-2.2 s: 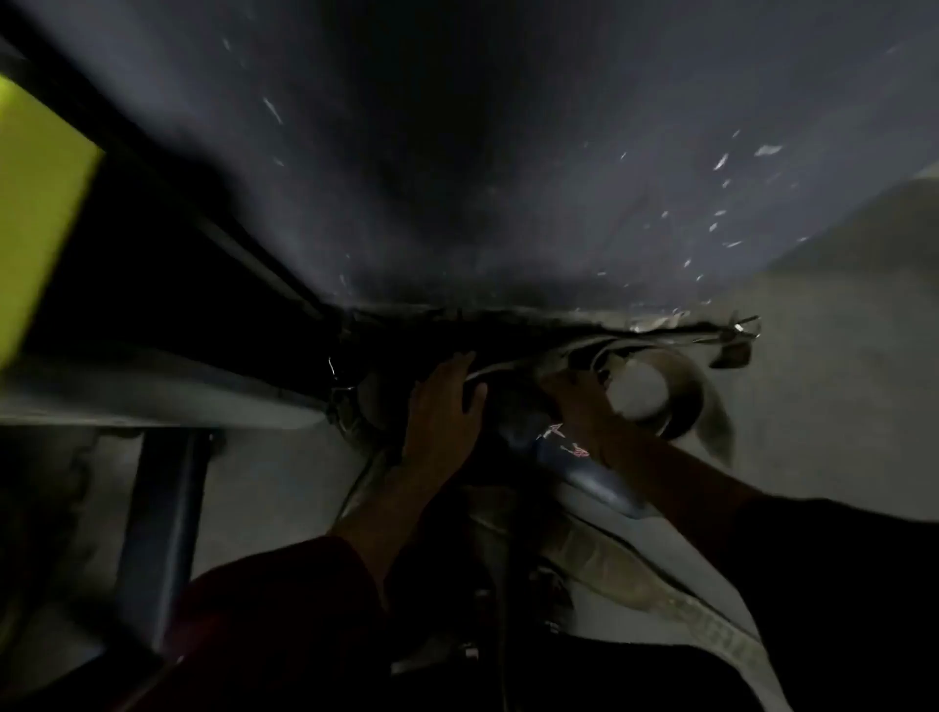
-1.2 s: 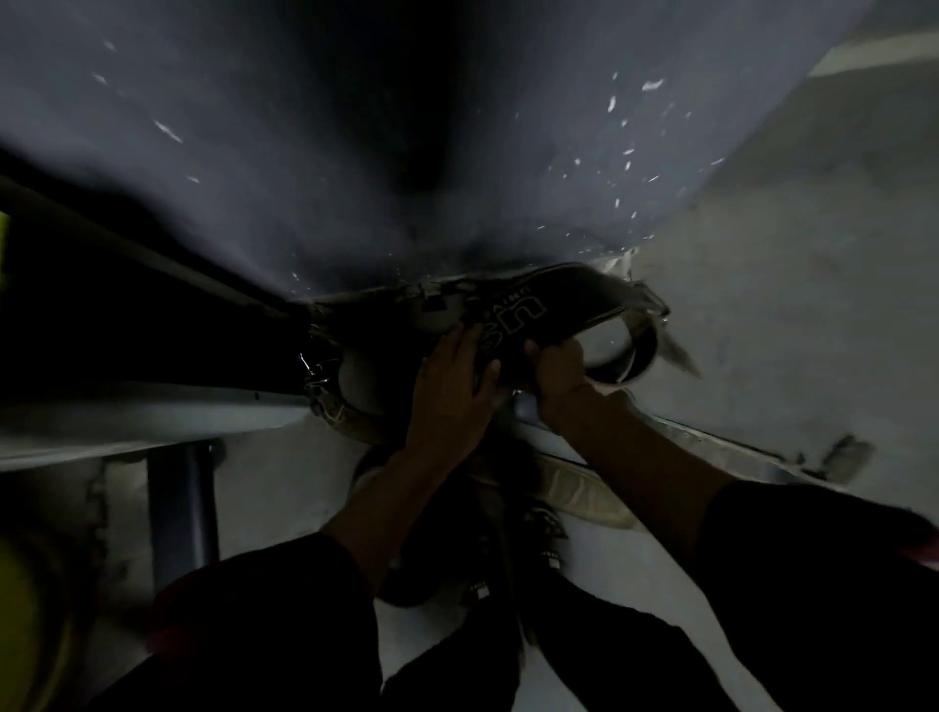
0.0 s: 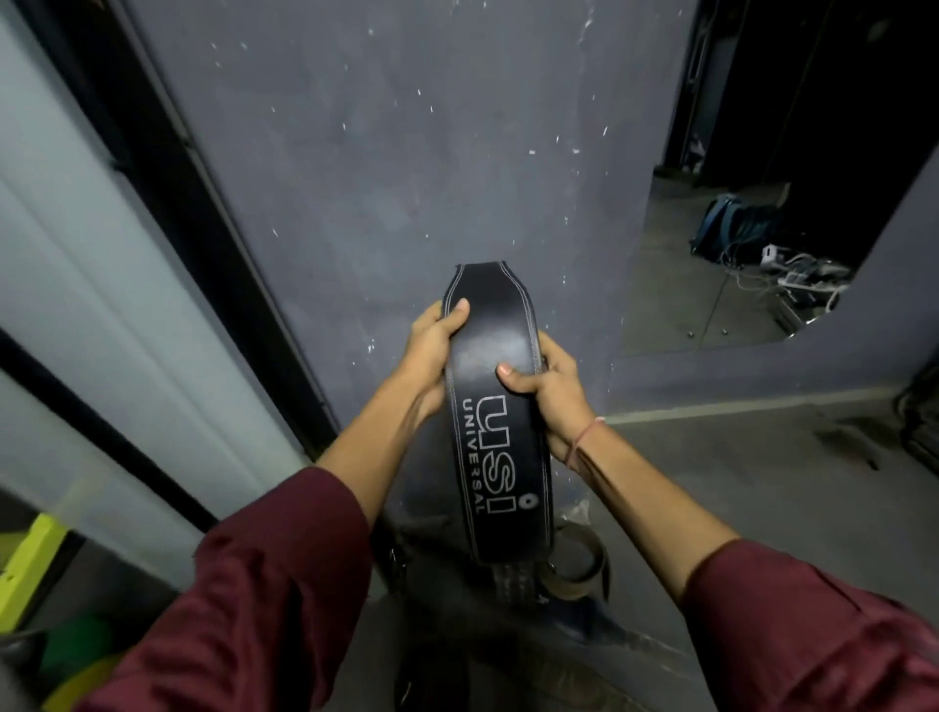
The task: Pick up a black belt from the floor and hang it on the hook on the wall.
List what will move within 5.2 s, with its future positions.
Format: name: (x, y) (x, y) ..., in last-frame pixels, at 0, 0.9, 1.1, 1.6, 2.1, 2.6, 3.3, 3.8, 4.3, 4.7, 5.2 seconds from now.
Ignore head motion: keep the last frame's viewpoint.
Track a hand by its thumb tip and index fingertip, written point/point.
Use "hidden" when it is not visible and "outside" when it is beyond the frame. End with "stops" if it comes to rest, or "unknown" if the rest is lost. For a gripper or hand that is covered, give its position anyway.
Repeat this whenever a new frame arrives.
black USI weightlifting belt: (499, 433) (456, 304) (449, 308) (460, 267) (471, 325) (475, 415) (456, 474) (446, 475) (467, 445) (457, 444) (456, 470)
left hand: (469, 310)/(479, 308) (407, 117)/(404, 101) (399, 137)/(391, 132) (474, 295)/(453, 276) (383, 103)/(434, 167) (388, 109)/(441, 143) (454, 96)/(442, 47) (420, 100)/(415, 73) (480, 271)/(483, 257) (444, 180)/(429, 239) outside
right hand: (496, 373)/(499, 339) (462, 428)/(469, 403) (458, 373)/(462, 348) (447, 147)/(459, 126) (445, 212)/(453, 179) (444, 269)/(467, 237) (481, 397)/(478, 379) (462, 361)/(454, 369) (487, 39)/(483, 40) (484, 46)/(479, 67) (454, 107)/(438, 86)

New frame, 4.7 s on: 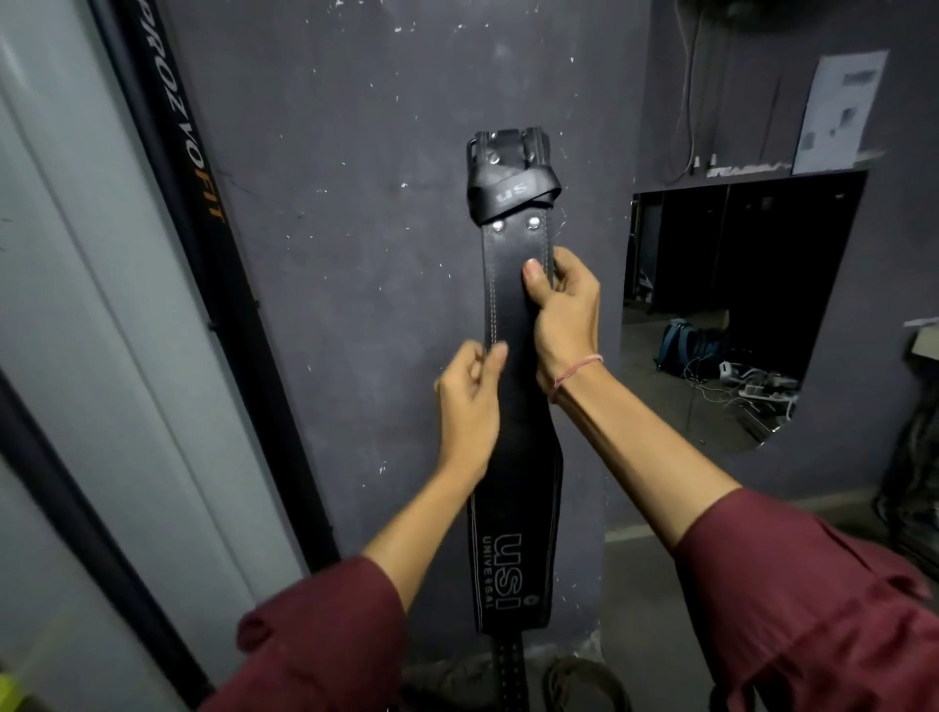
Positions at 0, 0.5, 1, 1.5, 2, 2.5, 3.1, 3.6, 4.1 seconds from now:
black USI weightlifting belt: (514, 546) (515, 569) (529, 585) (509, 585) (509, 593) (492, 612) (461, 604) (469, 475) (500, 290)
left hand: (496, 343)/(485, 383) (467, 171)/(494, 214) (461, 182)/(472, 215) (468, 222)/(484, 243) (463, 247)/(483, 257) (457, 273)/(451, 260) (406, 298)/(424, 318) (409, 221)/(422, 230) (469, 21)/(475, 43)
right hand: (524, 266)/(520, 276) (505, 300)/(497, 290) (498, 351)/(494, 337) (521, 286)/(503, 287) (514, 223)/(507, 249) (502, 252)/(497, 254) (466, 276)/(451, 298) (463, 204)/(442, 217) (515, 10)/(502, 29)

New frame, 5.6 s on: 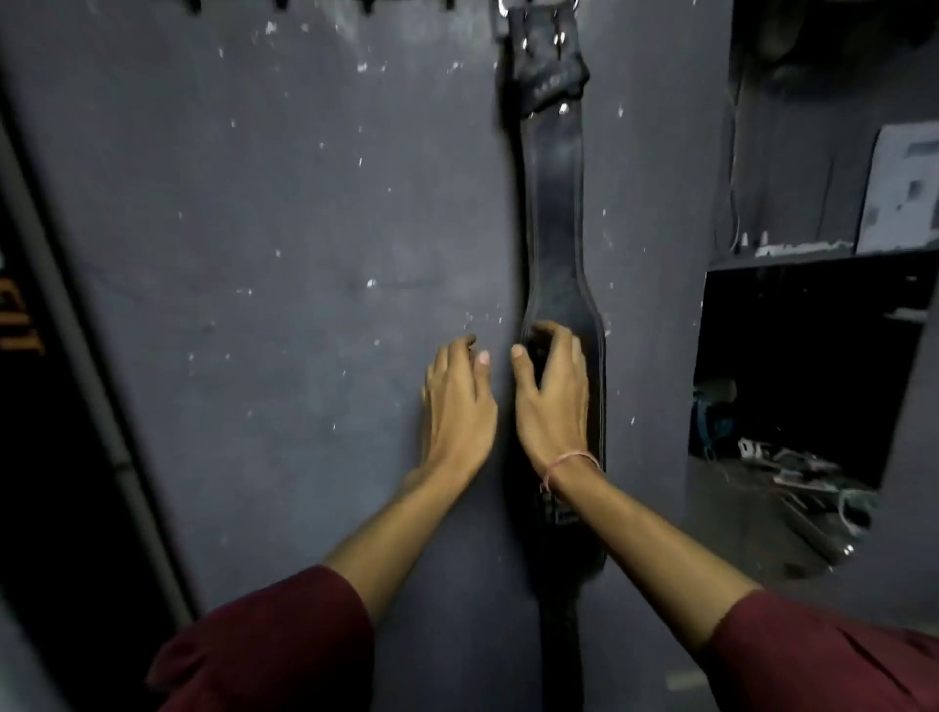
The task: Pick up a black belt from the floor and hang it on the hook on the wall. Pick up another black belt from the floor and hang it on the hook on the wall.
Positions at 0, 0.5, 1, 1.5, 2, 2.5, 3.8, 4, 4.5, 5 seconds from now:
left hand: (480, 356)/(473, 341) outside outside outside outside outside outside outside (442, 574)/(415, 564) (349, 563)/(309, 557)
right hand: (517, 349)/(534, 329) outside outside outside outside outside outside outside outside/(533, 650) outside

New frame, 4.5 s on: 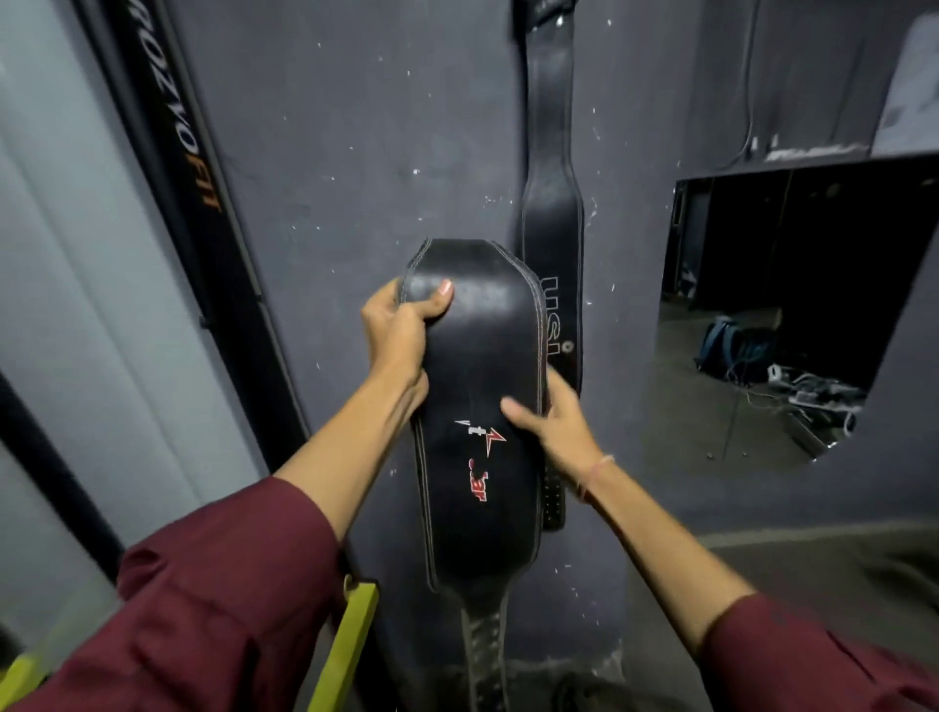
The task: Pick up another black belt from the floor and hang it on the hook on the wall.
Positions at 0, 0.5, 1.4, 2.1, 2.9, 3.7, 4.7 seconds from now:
wide black belt with red logo: (478, 432) (440, 426) (447, 384) (453, 344) (477, 398) (429, 494) (520, 604)
left hand: (456, 296)/(443, 286) (414, 277)/(398, 269) (430, 218)/(425, 215) (452, 345)/(439, 337) (449, 252)/(445, 245) (403, 277)/(452, 290) (498, 231)/(521, 230)
right hand: (502, 404)/(508, 369) (480, 465)/(484, 425) (477, 316)/(493, 290) (481, 263)/(496, 261) (492, 333)/(520, 287) (464, 287)/(469, 256) (527, 298)/(532, 312)

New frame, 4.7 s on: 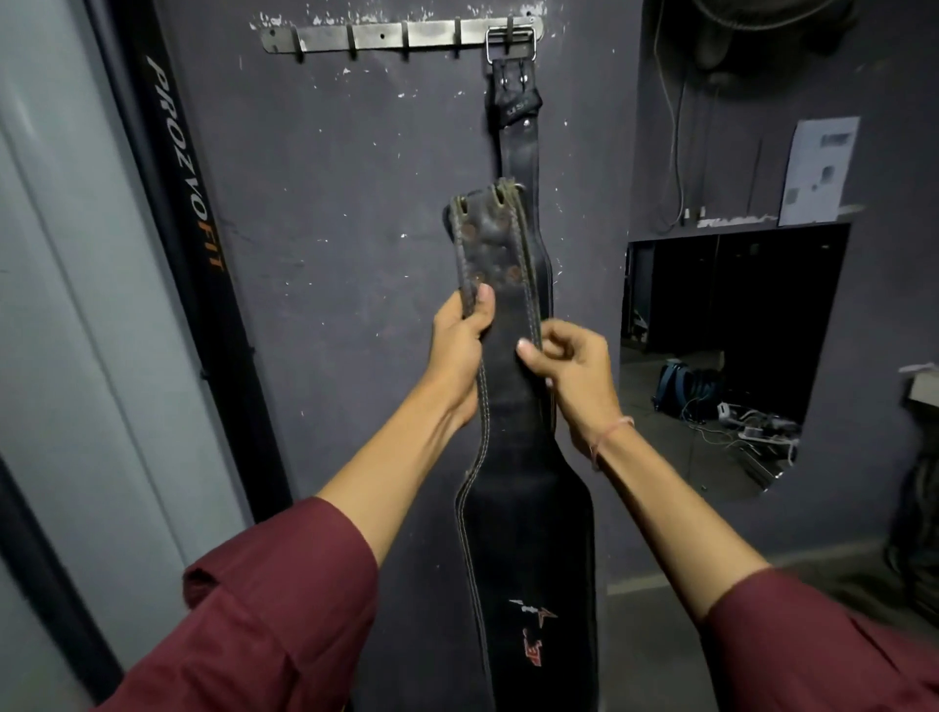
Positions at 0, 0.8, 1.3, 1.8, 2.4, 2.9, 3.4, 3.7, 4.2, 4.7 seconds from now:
wide black belt with red logo: (530, 609) (454, 618) (503, 632) (491, 670) (463, 658) (434, 649) (417, 536) (439, 417) (470, 290) (465, 286)
left hand: (491, 292)/(510, 292) (459, 407)/(446, 378) (458, 356)/(472, 341) (437, 249)/(474, 276) (416, 280)/(452, 300) (390, 292)/(416, 308) (353, 262)/(380, 290) (390, 178)/(411, 207) (422, 20)/(434, 53) (430, 32)/(428, 48)
right hand: (517, 348)/(521, 359) (449, 332)/(441, 316) (486, 317)/(476, 312) (477, 334)/(467, 332) (459, 394)/(448, 383) (449, 292)/(435, 325) (431, 261)/(414, 287) (462, 187)/(449, 201) (488, 30)/(477, 44) (487, 31)/(480, 48)

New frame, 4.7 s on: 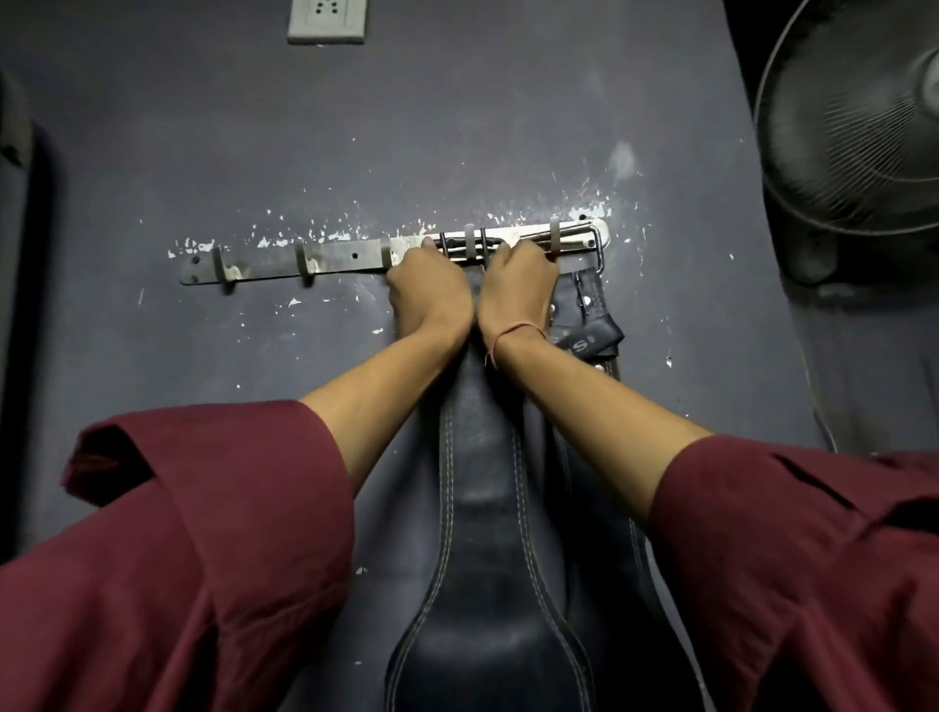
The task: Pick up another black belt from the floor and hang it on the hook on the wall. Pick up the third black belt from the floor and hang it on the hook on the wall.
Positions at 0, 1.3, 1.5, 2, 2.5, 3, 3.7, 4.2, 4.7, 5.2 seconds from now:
wide black belt with red logo: (487, 683) outside stops
left hand: (424, 244)/(427, 266) outside unknown
right hand: (516, 238)/(507, 262) outside unknown

